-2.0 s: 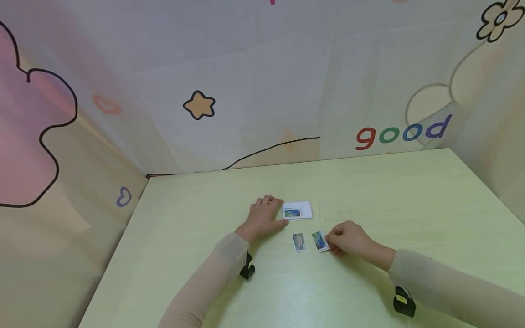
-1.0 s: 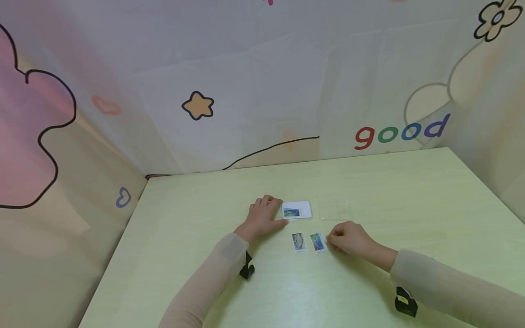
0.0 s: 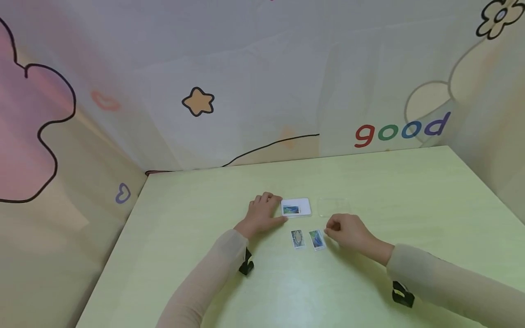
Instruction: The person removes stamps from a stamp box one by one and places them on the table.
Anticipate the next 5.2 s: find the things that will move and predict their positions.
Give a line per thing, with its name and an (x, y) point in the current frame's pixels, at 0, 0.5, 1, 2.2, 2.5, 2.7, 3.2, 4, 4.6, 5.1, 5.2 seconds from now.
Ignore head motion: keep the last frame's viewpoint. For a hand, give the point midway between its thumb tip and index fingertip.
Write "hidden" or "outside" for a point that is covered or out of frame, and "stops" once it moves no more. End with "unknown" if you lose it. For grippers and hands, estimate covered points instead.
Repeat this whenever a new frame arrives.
right hand: (325, 227) (322, 220) (316, 212) (302, 206) (300, 206) (298, 205) stops

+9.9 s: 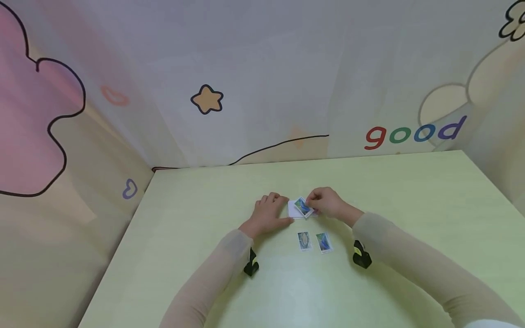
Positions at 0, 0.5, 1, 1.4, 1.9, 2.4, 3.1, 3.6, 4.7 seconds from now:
blue-green postage stamp: (304, 208) (304, 206) (311, 206) (317, 210) (324, 212) (336, 224) (342, 235) (345, 240) (339, 241)
right hand: (307, 201) (308, 200) (314, 201) (320, 205) (327, 208) (338, 219) (345, 231) (348, 235) (347, 235)

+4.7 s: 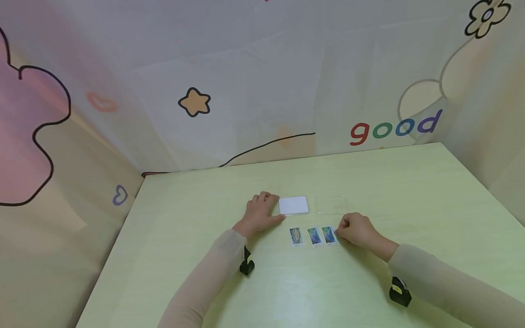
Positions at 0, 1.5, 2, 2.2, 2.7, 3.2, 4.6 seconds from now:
right hand: (336, 229) (328, 209) (325, 201) stops

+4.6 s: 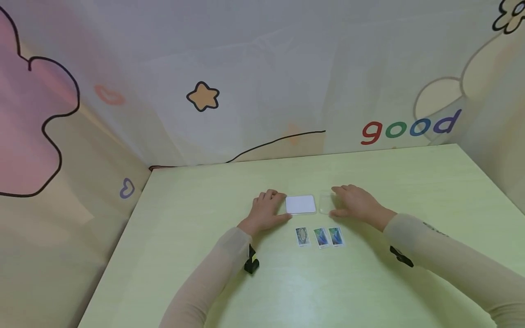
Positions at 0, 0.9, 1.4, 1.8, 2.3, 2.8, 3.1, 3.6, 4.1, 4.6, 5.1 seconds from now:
clear plastic box lid: (333, 202) (323, 200) (314, 201) (308, 203) (306, 203) (302, 203) stops
right hand: (330, 200) (318, 198) (311, 198) (306, 199) (303, 199) (300, 198) stops

